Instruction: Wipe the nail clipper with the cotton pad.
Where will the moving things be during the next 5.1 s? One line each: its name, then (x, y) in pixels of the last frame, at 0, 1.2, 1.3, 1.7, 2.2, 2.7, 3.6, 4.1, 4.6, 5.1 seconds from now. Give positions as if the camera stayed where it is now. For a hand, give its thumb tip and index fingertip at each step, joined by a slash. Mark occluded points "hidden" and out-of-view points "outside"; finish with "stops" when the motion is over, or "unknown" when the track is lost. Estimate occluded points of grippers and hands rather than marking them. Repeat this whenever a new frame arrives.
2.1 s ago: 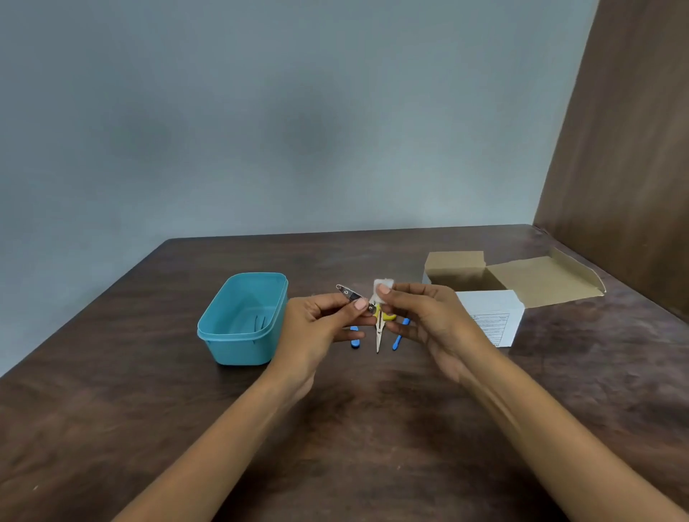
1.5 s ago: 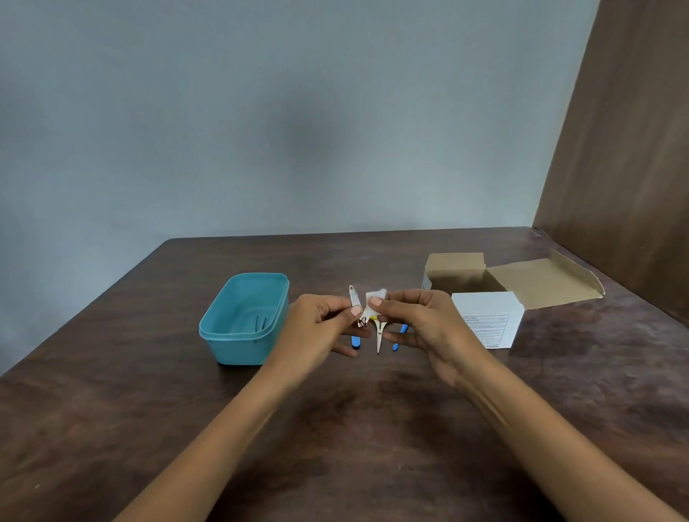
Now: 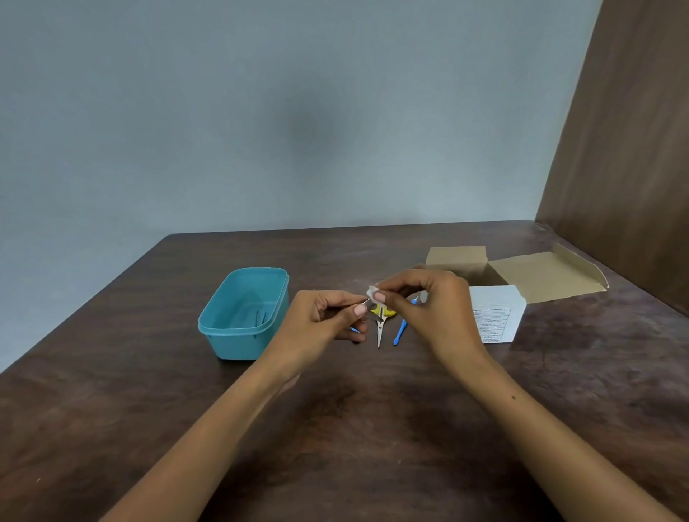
white cotton pad: (374, 294) (376, 298) (376, 298) (394, 274) (377, 292) (396, 276) (357, 292) (372, 285) (372, 280) (360, 298)
left hand: (364, 307)/(376, 301) (362, 307)/(368, 302) (364, 310)/(372, 304) (358, 299)/(374, 303) (360, 301)/(374, 302) (358, 298)/(371, 301) (354, 300)/(368, 301) (352, 300)/(364, 293) (350, 300)/(359, 294) (352, 306)/(358, 293)
right hand: (375, 292)/(375, 288) (374, 297)/(375, 295) (375, 296)/(374, 295) (396, 270)/(396, 263) (371, 296)/(366, 291) (386, 280)/(390, 270) (366, 301)/(354, 295) (378, 284)/(378, 278) (374, 285)/(373, 275) (369, 299)/(355, 291)

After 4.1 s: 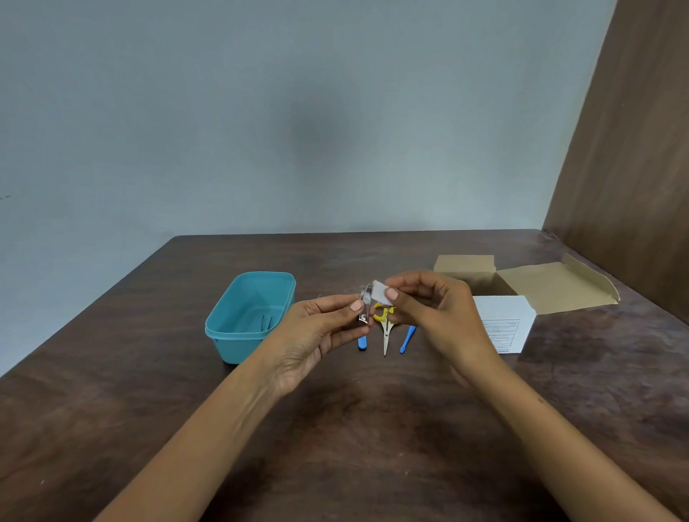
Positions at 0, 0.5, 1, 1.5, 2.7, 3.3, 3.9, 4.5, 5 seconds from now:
white cotton pad: (381, 293) (382, 288) (368, 305) (373, 303) (368, 303) (375, 304) (376, 291) (383, 295) (395, 291)
right hand: (387, 292)/(386, 285) (383, 293)/(383, 282) (377, 307)/(364, 299) (384, 303)/(370, 295) (378, 306)/(365, 297) (370, 315)/(373, 299) (379, 303)/(376, 286) (387, 296)/(378, 294) (398, 287)/(396, 289)

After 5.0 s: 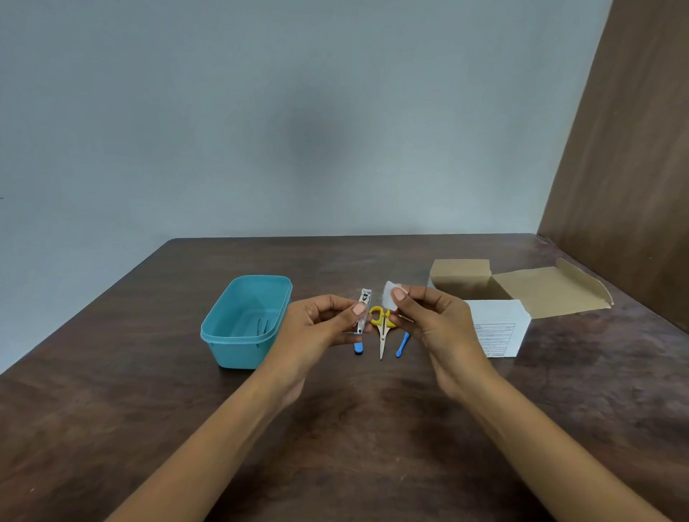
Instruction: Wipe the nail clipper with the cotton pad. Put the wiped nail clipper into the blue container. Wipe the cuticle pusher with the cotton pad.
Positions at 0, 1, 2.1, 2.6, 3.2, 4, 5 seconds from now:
silver nail clipper: (363, 310) (271, 275) hidden hidden hidden hidden hidden
white cotton pad: (392, 295) (374, 307) (393, 293) (391, 298) (388, 301) (367, 315) (359, 322)
flat metal cuticle pusher/file with blue handle: (358, 341) (358, 341) (358, 341) (357, 342) (362, 324) (366, 318) (358, 323)
left hand: (364, 306)/(369, 307) (273, 278)/(273, 276) (348, 315)/(355, 306) (347, 343)/(352, 334) (356, 331)/(356, 325) (363, 339)/(352, 313) (354, 337)/(338, 314)
right hand: (394, 291)/(392, 293) (376, 303)/(376, 299) (394, 289)/(395, 287) (393, 292)/(394, 290) (386, 300)/(388, 296) (375, 319)/(365, 308) (364, 327)/(353, 317)

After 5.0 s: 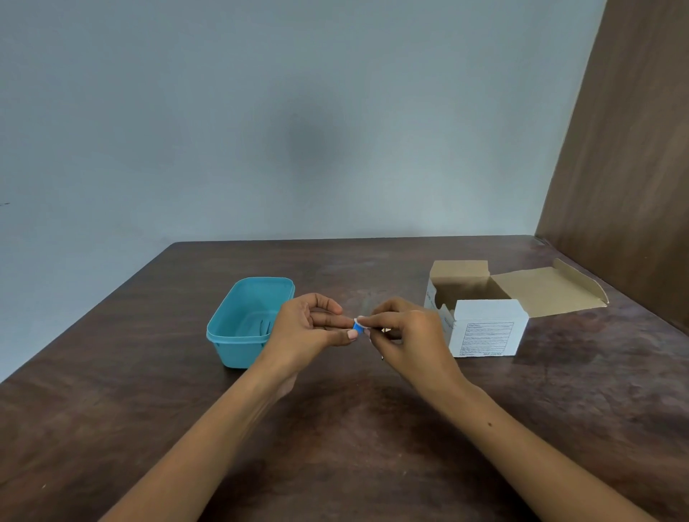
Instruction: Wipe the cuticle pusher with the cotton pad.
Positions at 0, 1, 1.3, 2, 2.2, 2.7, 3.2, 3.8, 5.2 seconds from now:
white cotton pad: (361, 322) (384, 308) (393, 296) (364, 313) (373, 305) (370, 305) (368, 317) (386, 306) (365, 314)
left hand: (356, 336)/(341, 314) (367, 330)/(367, 322) (370, 332)/(372, 329) (365, 326)/(370, 321) (368, 327)/(373, 322) (364, 325)/(368, 320) (360, 328)/(367, 322) (365, 323)/(368, 316) (372, 339)/(371, 310)
right hand: (366, 326)/(355, 316) (377, 305)/(378, 303) (387, 297)/(388, 287) (371, 319)/(363, 310) (382, 310)/(373, 303) (383, 312)/(370, 301) (368, 315)/(368, 313) (384, 299)/(388, 300) (369, 320)/(362, 308)

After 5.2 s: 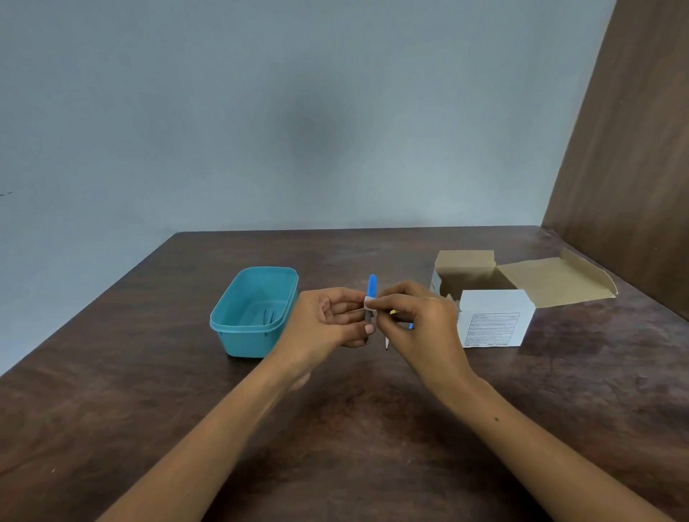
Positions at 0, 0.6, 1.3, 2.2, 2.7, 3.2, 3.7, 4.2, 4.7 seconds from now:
white cotton pad: (369, 303) (368, 296) (385, 290) (420, 256) (385, 283) (386, 289) (376, 295) (409, 277) (386, 288)
flat metal cuticle pusher/file with blue handle: (370, 306) (371, 297) (384, 290) (372, 285) (377, 291) (377, 298) (377, 300) (374, 299) (323, 263)
left hand: (377, 329)/(376, 299) (372, 305)/(380, 293) (368, 302)/(371, 299) (363, 296)/(364, 294) (366, 300)/(367, 301) (370, 308)/(369, 305) (370, 309)/(370, 307) (364, 307)/(364, 306) (315, 269)/(314, 264)
right hand: (374, 310)/(367, 298) (375, 303)/(367, 294) (392, 290)/(392, 277) (428, 257)/(433, 246) (393, 290)/(382, 282) (389, 289)/(391, 285) (378, 298)/(379, 291) (411, 275)/(414, 269) (388, 287)/(390, 288)

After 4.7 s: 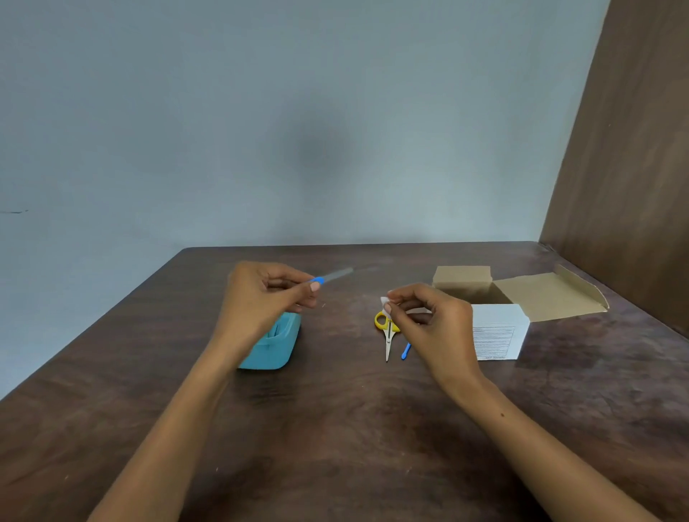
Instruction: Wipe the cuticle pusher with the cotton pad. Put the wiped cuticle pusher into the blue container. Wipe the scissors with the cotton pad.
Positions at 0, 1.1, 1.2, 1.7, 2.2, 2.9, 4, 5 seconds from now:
flat metal cuticle pusher/file with blue handle: (325, 279) (283, 326) stops
yellow-handled scissors: (389, 333) (389, 333) (389, 333) (389, 333) (360, 352) (372, 361) (366, 323) (371, 317)
left hand: (318, 284)/(317, 280) (351, 309)/(354, 307) (373, 336)/(381, 326) (395, 363)/(396, 344) (347, 341)/(377, 331) (370, 356)/(375, 350) (372, 332)/(356, 328) (380, 350)/(359, 317)

